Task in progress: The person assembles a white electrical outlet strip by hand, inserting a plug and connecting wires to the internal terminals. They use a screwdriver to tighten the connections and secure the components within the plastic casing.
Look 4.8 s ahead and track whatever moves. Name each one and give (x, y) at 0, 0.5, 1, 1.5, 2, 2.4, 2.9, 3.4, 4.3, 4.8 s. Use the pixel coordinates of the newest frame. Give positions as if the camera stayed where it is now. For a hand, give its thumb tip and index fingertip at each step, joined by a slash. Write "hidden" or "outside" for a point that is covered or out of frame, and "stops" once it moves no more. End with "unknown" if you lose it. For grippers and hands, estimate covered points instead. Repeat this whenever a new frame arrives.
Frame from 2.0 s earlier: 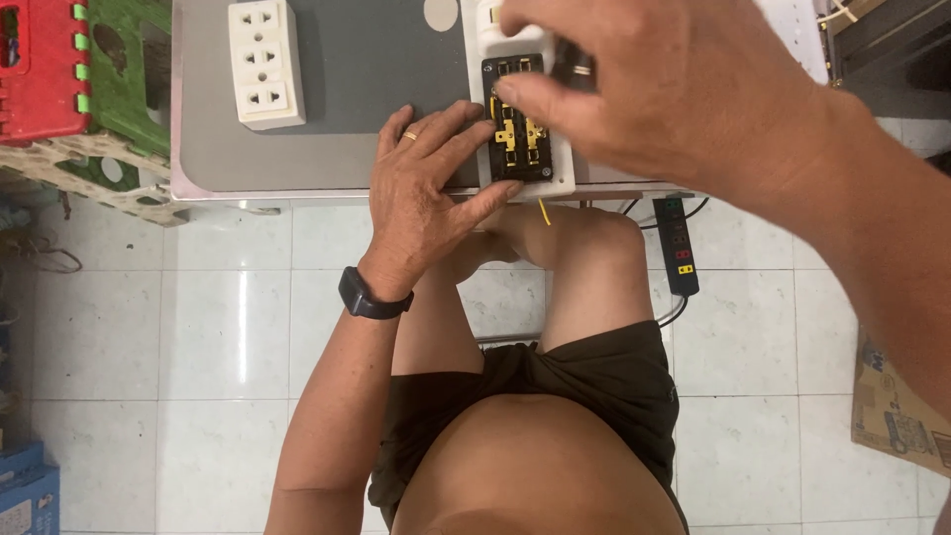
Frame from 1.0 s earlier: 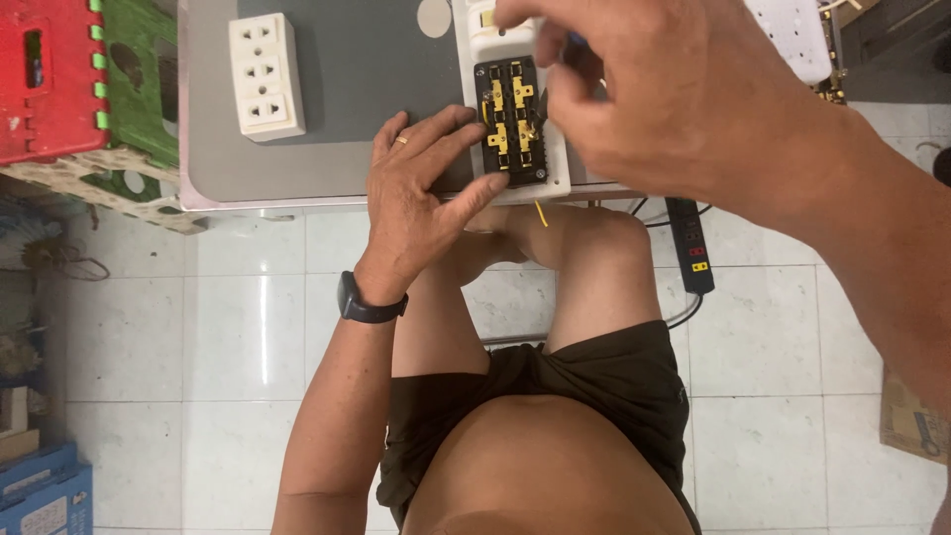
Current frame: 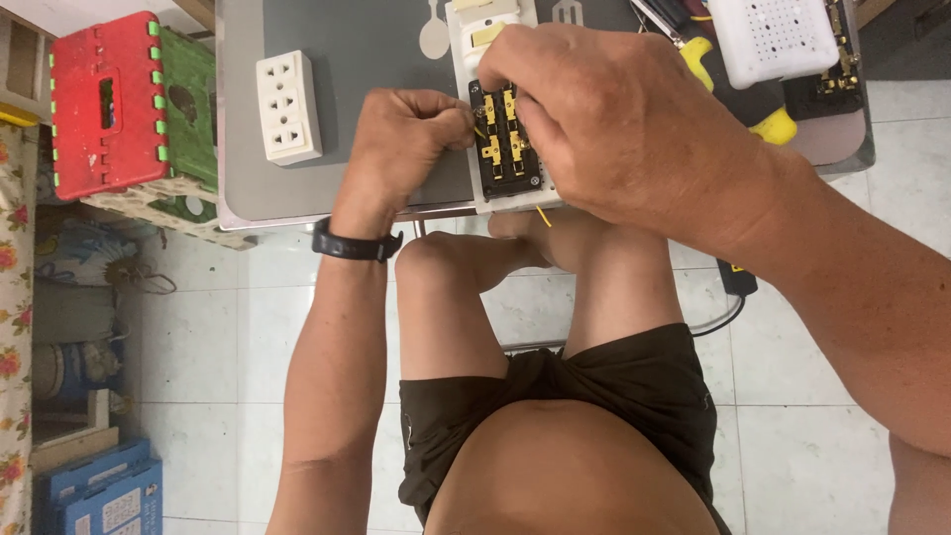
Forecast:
black screwdriver with blue cap: (548, 87) (551, 82) (686, 103) (664, 113) (654, 95) (565, 67) (522, 58) hidden hidden (717, 196)
white switch panel with black socket base: (501, 107) (501, 107) (508, 98) (509, 99) (511, 98) (511, 101) (503, 98) (510, 96) (513, 91) (505, 96)
left hand: (462, 127)/(469, 137) (454, 141)/(457, 154) (484, 138)/(473, 138) (525, 158)/(532, 140) (537, 179)/(515, 113) (541, 177)/(522, 139) (537, 178)/(519, 153) (515, 158)/(525, 156) (534, 119)/(527, 155) (473, 132)/(476, 105)
right hand: (551, 87)/(509, 91) (569, 79)/(537, 78) (688, 72)/(688, 49) (692, 76)/(692, 50) (690, 60)/(689, 34) (587, 23)/(576, 63) (528, 17)/(530, 37) unknown

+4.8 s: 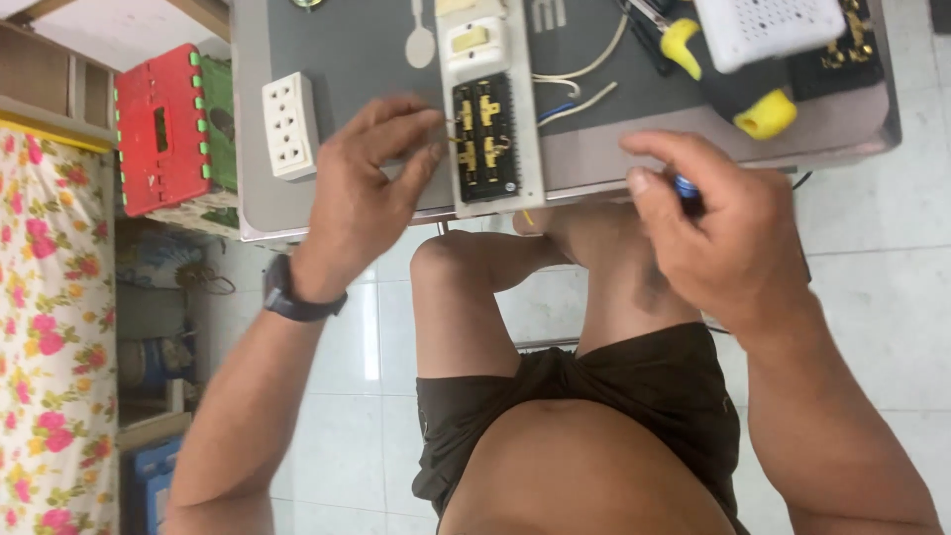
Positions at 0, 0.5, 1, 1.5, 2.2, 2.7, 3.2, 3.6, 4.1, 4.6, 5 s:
black screwdriver with blue cap: (685, 193) (583, 206) (560, 206) hidden hidden (554, 204) (620, 197) (510, 131) (506, 159) (447, 163) (461, 168)
white switch panel with black socket base: (481, 101) (481, 101) (488, 98) (485, 108) (491, 101) (489, 105) (463, 106) (463, 111) (461, 110) (464, 109) (468, 109)
short yellow wire: (528, 218) (460, 128) (443, 115) (401, 83) (454, 80) (399, 90) (350, 99) (315, 105) stops
short white wire: (580, 107) (580, 107) (580, 107) (528, 120) (396, 113) (347, 111) (337, 116) (326, 122) stops
left hand: (438, 142)/(440, 115) (444, 137)/(450, 126) (424, 125)/(428, 113) (448, 81)/(442, 85) (481, 88)/(482, 79) (322, 37)/(317, 51) unknown
right hand: (635, 180)/(619, 146) (530, 159)/(522, 122) (523, 222)/(527, 146) (519, 219)/(518, 144) (505, 220)/(519, 153) (522, 224)/(533, 150) (590, 135)/(578, 63) (501, 50)/(502, 24) (496, 98)/(485, 72) (430, 128)/(400, 110) (453, 91)/(422, 86)

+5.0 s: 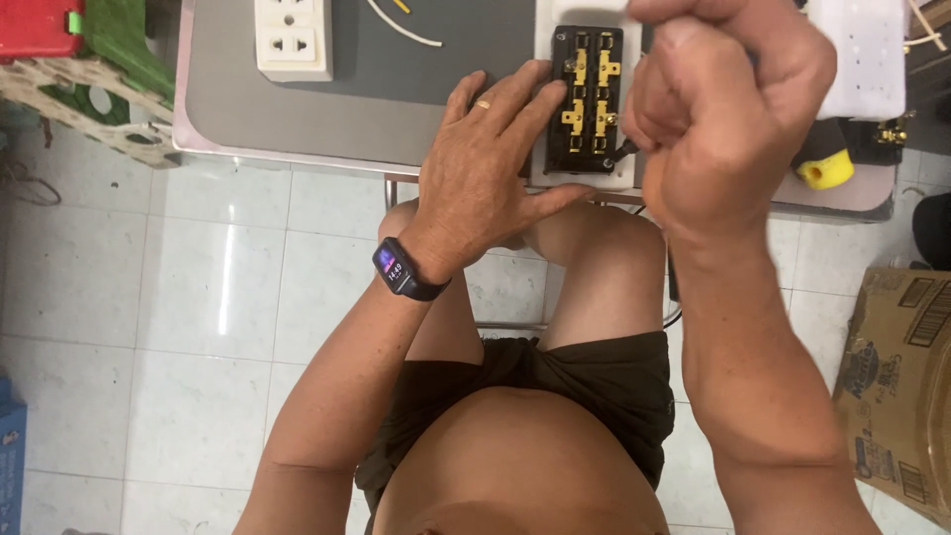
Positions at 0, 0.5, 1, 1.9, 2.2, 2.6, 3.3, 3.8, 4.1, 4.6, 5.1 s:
black screwdriver with blue cap: (632, 144) (646, 135) (674, 77) hidden hidden hidden (674, 120) (677, 129) (664, 128) (690, 125) (684, 136)
white switch panel with black socket base: (585, 68) (589, 73) (582, 81) (590, 59) (614, 47) (612, 55) (588, 68) (581, 69) (581, 70) (581, 68) (589, 71)
right hand: (671, 45)/(629, 24) (691, 7)/(652, 61) (709, 17)/(664, 97) (692, 31)/(687, 74) outside/(665, 41) outside/(667, 4) (652, 99)/(649, 61) (663, 118)/(663, 66) (660, 127)/(645, 76) (658, 126)/(667, 79) (678, 109)/(665, 71)

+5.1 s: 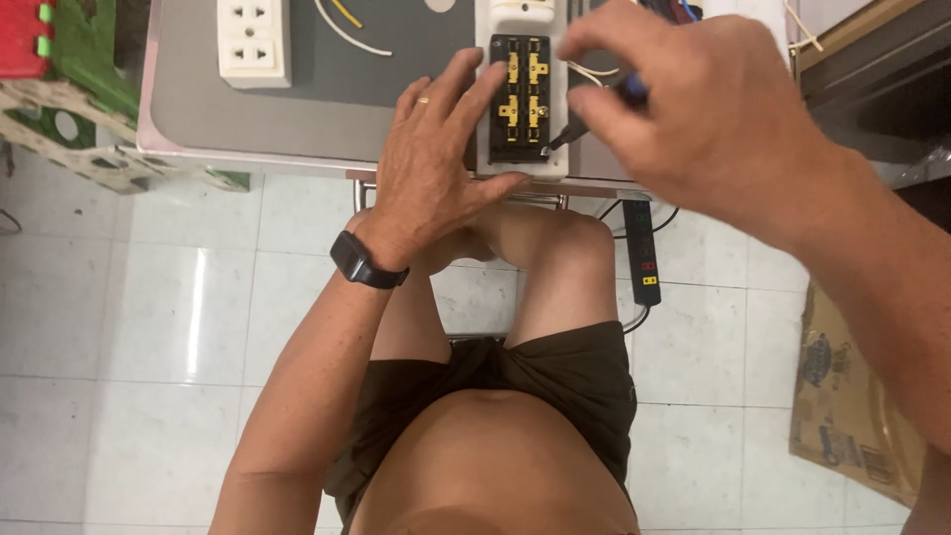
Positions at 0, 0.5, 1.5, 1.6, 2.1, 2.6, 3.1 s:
black screwdriver with blue cap: (597, 111) (593, 107) (591, 127) (592, 123) (579, 121) (588, 115) (655, 96)
white switch panel with black socket base: (522, 67) (523, 64) (517, 55) (517, 55) (513, 54) (515, 48) (518, 39)
left hand: (528, 181)/(499, 67) (531, 162)/(523, 93) (543, 158)/(543, 154) (545, 157)/(543, 155) (538, 151)/(530, 162) (555, 158)/(531, 152) (553, 138)/(540, 132)
right hand: (590, 89)/(575, 56) (603, 100)/(550, 34) (618, 106)/(569, 65) (600, 116)/(571, 68) (592, 108)/(539, 61) (609, 102)/(568, 51) (671, 70)/(670, 12)

